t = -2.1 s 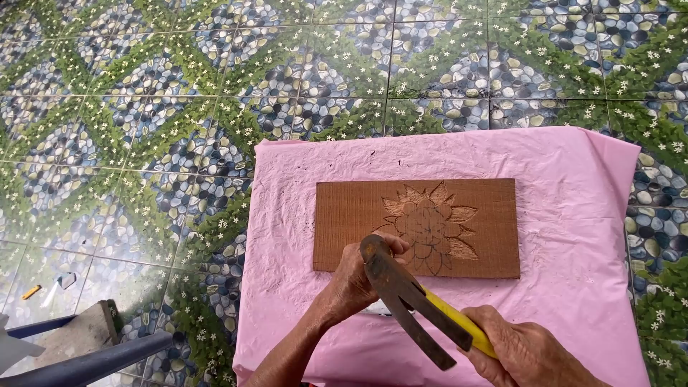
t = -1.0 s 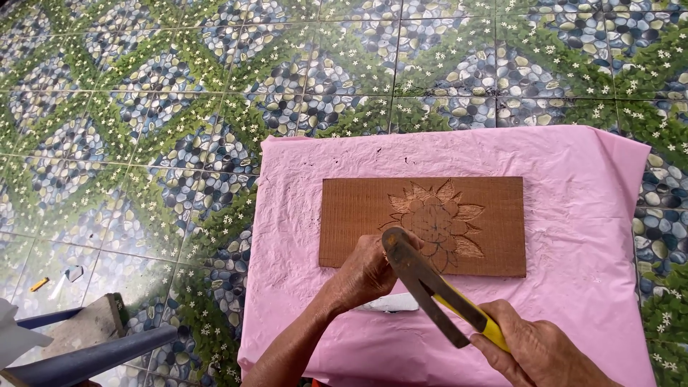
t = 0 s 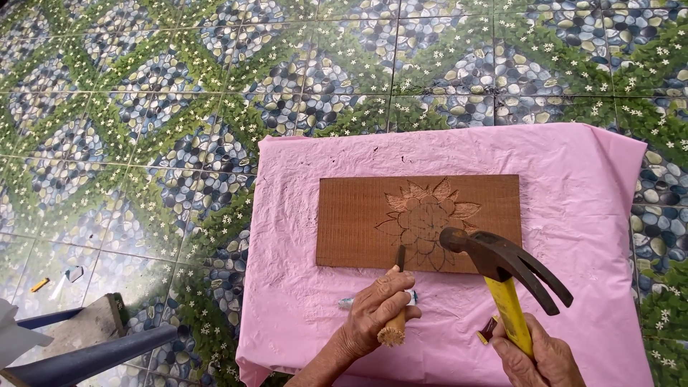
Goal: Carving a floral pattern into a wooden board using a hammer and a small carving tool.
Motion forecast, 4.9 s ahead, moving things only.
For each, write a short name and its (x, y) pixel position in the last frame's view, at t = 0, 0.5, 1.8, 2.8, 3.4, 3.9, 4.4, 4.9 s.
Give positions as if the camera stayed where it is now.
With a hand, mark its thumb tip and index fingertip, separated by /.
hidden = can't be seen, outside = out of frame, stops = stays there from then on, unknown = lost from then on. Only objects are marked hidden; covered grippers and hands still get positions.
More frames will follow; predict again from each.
claw hammer with yellow handle: (501, 290) (493, 290) (470, 278) (476, 279) (475, 275) (472, 273) (467, 274) (473, 270)
wooden-handled carving chisel: (396, 306) (379, 282) (408, 307) (406, 301) (365, 257) (375, 283) (390, 303) (392, 295)
left hand: (421, 313)/(410, 295) (409, 289)/(395, 270) (430, 316)/(423, 311) (433, 303)/(421, 294) (386, 250)/(377, 254) (395, 280)/(384, 283) (411, 302)/(403, 300) (414, 289)/(403, 292)
right hand: (502, 346)/(498, 326) (492, 347)/(488, 334) (466, 325)/(464, 324) (470, 326)/(469, 320) (470, 324)/(467, 320) (468, 322)/(465, 319) (466, 324)/(461, 318) (469, 319)/(465, 316)

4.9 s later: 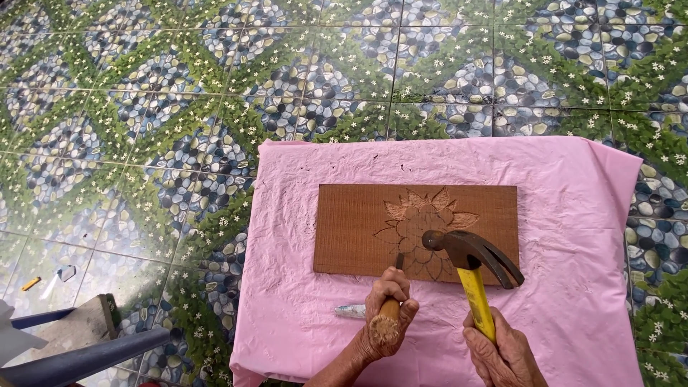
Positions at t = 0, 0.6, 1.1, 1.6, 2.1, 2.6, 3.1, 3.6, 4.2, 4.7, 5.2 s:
claw hammer with yellow handle: (471, 279) (451, 298) (448, 287) (457, 272) (451, 257) (441, 240) (434, 227) (431, 225) (441, 236) (426, 255) (432, 284)
wooden-handled carving chisel: (390, 304) (370, 266) (359, 238) (359, 226) (357, 220) (367, 216) (371, 218) (371, 218) (356, 236) (365, 244) (362, 249)
left hand: (412, 298)/(402, 301) (400, 261)/(393, 256) (393, 241)/(385, 239) (380, 227)/(381, 229) (377, 216)/(374, 221) (393, 216)/(381, 237) (397, 211)/(388, 230) (398, 211)/(392, 233) (382, 223)/(377, 236) (393, 233)/(391, 225) (387, 245)/(376, 228)
right hand: (466, 329)/(463, 326) (472, 355)/(474, 326) (478, 343)/(479, 295) (487, 336)/(485, 281) (477, 317)/(471, 293) (466, 290)/(464, 276) (457, 275)/(459, 265) (457, 277)/(473, 273) (470, 289)/(474, 285) (466, 315)/(470, 295) (478, 337)/(473, 287)

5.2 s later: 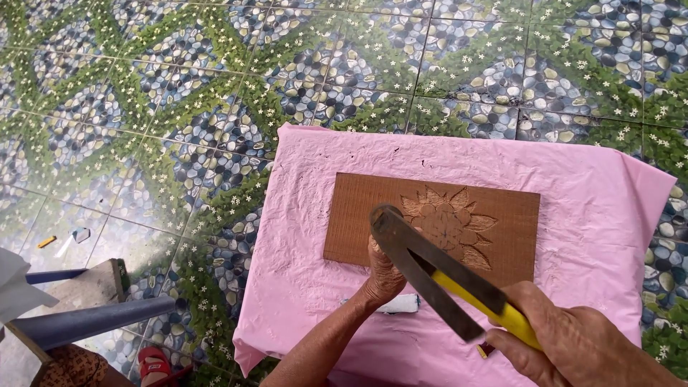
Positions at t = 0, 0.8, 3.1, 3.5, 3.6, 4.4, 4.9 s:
claw hammer with yellow handle: (451, 285) (484, 269) hidden (439, 381) (466, 375) (474, 296) (487, 282)
wooden-handled carving chisel: (383, 243) (377, 250) (432, 316) (430, 314) (428, 301) (417, 260) (413, 249)
left hand: (405, 242)/(395, 223) (406, 240)/(393, 245) (458, 327)/(460, 324) (463, 320)/(449, 314) (459, 310)/(445, 303) (437, 264)/(444, 265) (440, 256)/(446, 250)
right hand: (495, 343)/(494, 293) (512, 334)/(516, 320) unknown

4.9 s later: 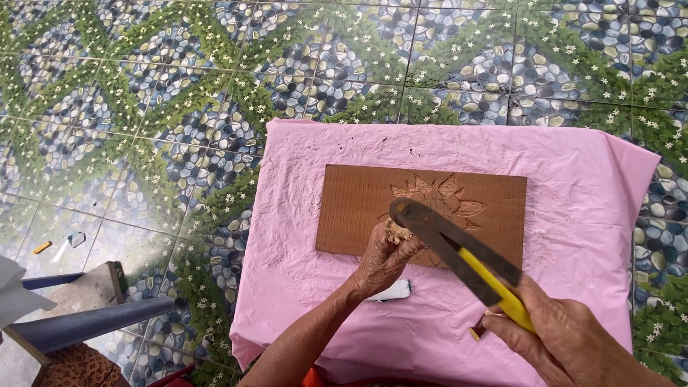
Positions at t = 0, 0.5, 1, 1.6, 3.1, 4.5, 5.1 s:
claw hammer with yellow handle: (473, 263) (505, 273) (506, 271) (539, 263) (499, 263) (506, 255) (547, 248)
wooden-handled carving chisel: (399, 233) (400, 229) (382, 204) (386, 191) (407, 191) (426, 206) (420, 191)
left hand: (425, 239)/(432, 234) (428, 234)/(423, 240) (409, 207)/(406, 214) (396, 181)/(400, 192) (427, 194)/(411, 220) (449, 208)/(437, 212) (435, 201)/(432, 205)
right hand: (493, 334)/(498, 280) (506, 332)/(503, 309) (515, 338)/(508, 308) (532, 333)/(531, 304) (491, 317)/(490, 322) (495, 318)/(493, 307) (524, 316)/(523, 302)

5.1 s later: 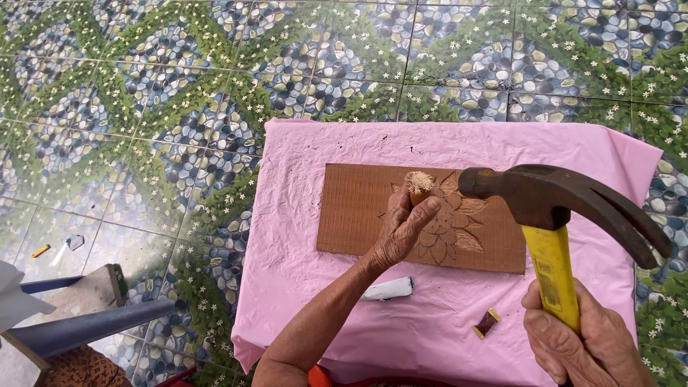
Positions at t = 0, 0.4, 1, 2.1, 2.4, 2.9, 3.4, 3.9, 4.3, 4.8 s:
claw hammer with yellow handle: (548, 245) (541, 244) (538, 244) (526, 241) (556, 222) (545, 229) (549, 232) (555, 254) (542, 247) (619, 307)
wooden-handled carving chisel: (419, 190) (411, 189) (410, 190) (427, 202) (415, 198) (412, 201) (415, 203) (417, 211) (408, 214) (231, 276)
left hand: (435, 200)/(432, 204) (428, 197)/(424, 202) (428, 197)/(423, 200) (445, 207)/(439, 201) (438, 204)/(421, 213) (435, 204)/(420, 214) (436, 206)/(421, 216) (437, 212)/(431, 202) (429, 211)/(420, 225) (236, 273)/(234, 271)
right hand: (527, 314)/(525, 300) (524, 312)/(521, 301) (522, 312)/(520, 300) (508, 305)/(509, 299) (534, 291)/(528, 283) (532, 301)/(523, 293) (531, 306)/(524, 289) (520, 312)/(527, 300) (523, 318)/(524, 305) (674, 340)/(671, 323)

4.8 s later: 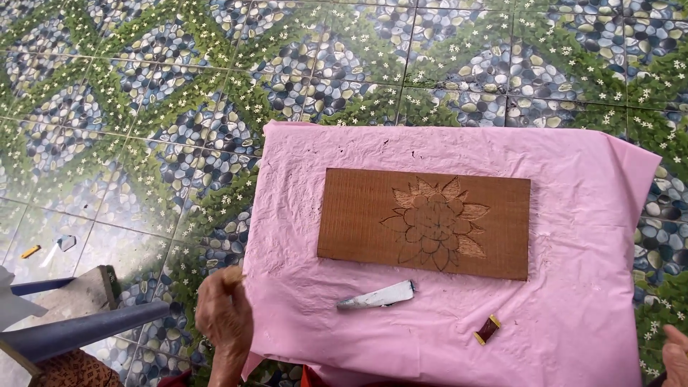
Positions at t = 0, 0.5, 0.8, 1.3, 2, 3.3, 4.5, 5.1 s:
claw hammer with yellow handle: (617, 311) (669, 353) (664, 348) (672, 351) (473, 249) stops
wooden-handled carving chisel: (229, 278) (205, 302) (206, 280) (439, 41) (335, 180) (370, 190) (355, 196) (364, 194)
small table covered with pink cloth: (443, 254) (432, 243) (428, 231) (430, 237) stops
left hand: (234, 276)/(232, 274) (220, 286)/(220, 298) (217, 269)/(218, 274) (441, 50)/(436, 17) (356, 167)/(354, 177) (386, 186)/(385, 187) (380, 184)/(365, 203) (394, 181)/(379, 201)
right hand: (668, 342)/(665, 326) (650, 348)/(650, 354) (640, 352)/(643, 355) (644, 328)/(629, 316) (469, 278)/(459, 278) (473, 272)/(459, 272) stops

